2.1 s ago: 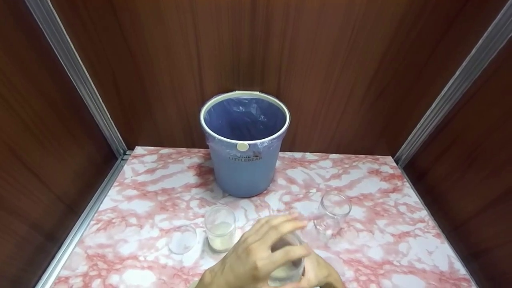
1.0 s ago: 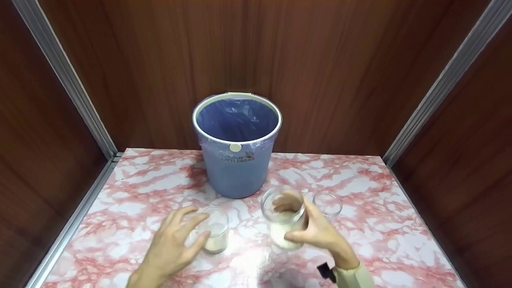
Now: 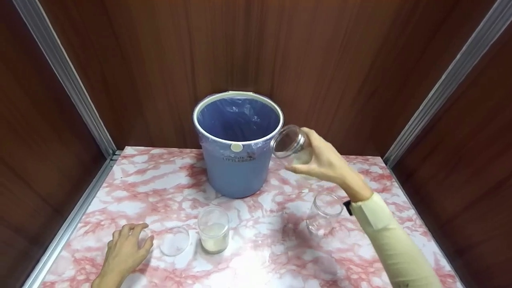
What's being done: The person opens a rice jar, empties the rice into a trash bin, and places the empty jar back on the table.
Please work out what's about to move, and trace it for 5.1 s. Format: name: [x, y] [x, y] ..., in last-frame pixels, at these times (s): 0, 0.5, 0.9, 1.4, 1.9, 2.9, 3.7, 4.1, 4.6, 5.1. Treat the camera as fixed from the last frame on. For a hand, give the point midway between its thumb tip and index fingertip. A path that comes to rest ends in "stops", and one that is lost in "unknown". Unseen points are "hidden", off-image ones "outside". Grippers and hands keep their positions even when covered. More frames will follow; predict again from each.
clear plastic rice jar: [295, 146] [286, 130] [280, 123] [276, 122] [273, 121] [266, 121] [262, 121] [262, 120] stops
left hand: [156, 228] [150, 238] [153, 237] stops
right hand: [295, 146] [286, 129] [282, 121] [276, 122] [273, 122] [268, 121] [264, 121] [264, 121] [264, 115] [256, 110]

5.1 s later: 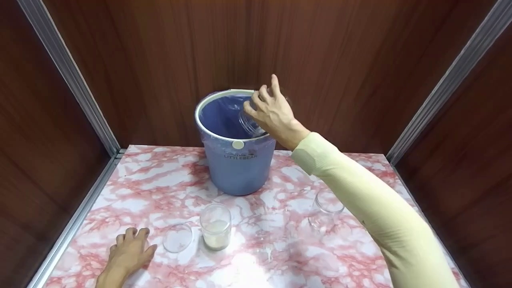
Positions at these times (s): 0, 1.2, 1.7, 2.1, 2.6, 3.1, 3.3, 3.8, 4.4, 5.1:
clear plastic rice jar: [261, 114] [255, 106] [255, 105] [257, 106] [265, 106] [273, 113] [278, 117] [315, 141] [369, 176] [361, 218]
left hand: [158, 236] [158, 237] [158, 236] [158, 235] [158, 234] [168, 223] [177, 218] [197, 215] [225, 212] [239, 214]
right hand: [258, 107] [246, 113] [245, 109] [249, 110] [264, 102] [277, 113] [282, 115] [317, 137] [373, 171] [369, 211]

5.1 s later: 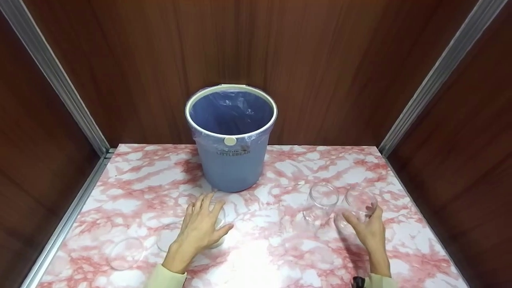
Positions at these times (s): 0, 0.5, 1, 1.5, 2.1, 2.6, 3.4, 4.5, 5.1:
clear plastic rice jar: [211, 228] [211, 228] [216, 228] [243, 241] [260, 262] [250, 237] [271, 271] [262, 259] [259, 237]
clear round jar lid: [210, 215] [210, 215] [213, 215] [239, 226] [259, 251] [245, 228] [268, 264] [257, 246] [254, 222]
left hand: [233, 211] [231, 210] [235, 210] [259, 223] [283, 260] [270, 228] [289, 262] [280, 249] [265, 239]
right hand: [363, 204] [361, 210] [362, 202] [290, 219] [264, 274] [243, 239] [276, 276] [262, 261] [260, 236]

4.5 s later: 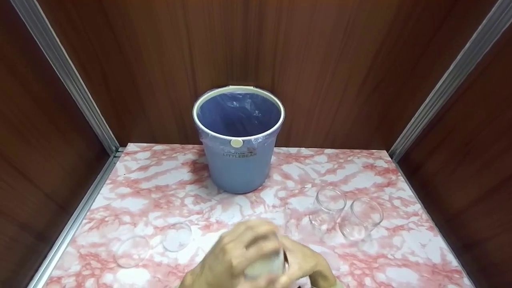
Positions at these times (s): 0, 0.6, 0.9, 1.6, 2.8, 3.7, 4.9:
clear plastic rice jar: [266, 264] [263, 241] [262, 271] [259, 237] [297, 150] [278, 119] [270, 114]
clear round jar lid: [262, 250] [258, 226] [258, 261] [227, 220] hidden hidden hidden
left hand: [284, 254] [269, 244] [277, 268] [239, 212] [227, 253] [214, 263] [215, 255]
right hand: [266, 266] [264, 240] unknown

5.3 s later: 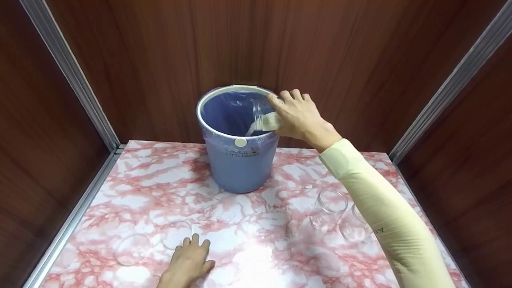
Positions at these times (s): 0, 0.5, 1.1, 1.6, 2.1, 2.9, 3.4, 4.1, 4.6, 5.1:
clear plastic rice jar: [272, 114] [271, 114] [270, 114] [267, 115] [266, 115] [264, 116] [263, 116] [263, 113] [259, 111] [258, 111]
right hand: [277, 114] [277, 113] [275, 114] [273, 115] [273, 115] [270, 115] [270, 115] [269, 103] [259, 106] [256, 114]

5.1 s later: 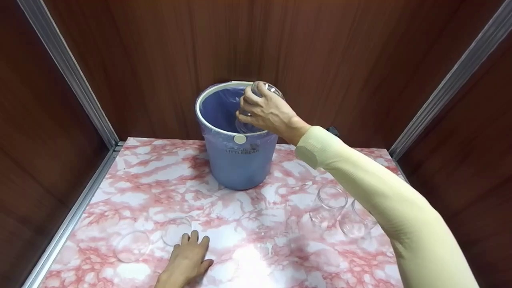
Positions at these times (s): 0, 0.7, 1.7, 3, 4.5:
clear plastic rice jar: [257, 108] [255, 110] [254, 106] [260, 102] [333, 219]
right hand: [255, 111] [247, 110] [249, 113] [262, 97] [341, 212]

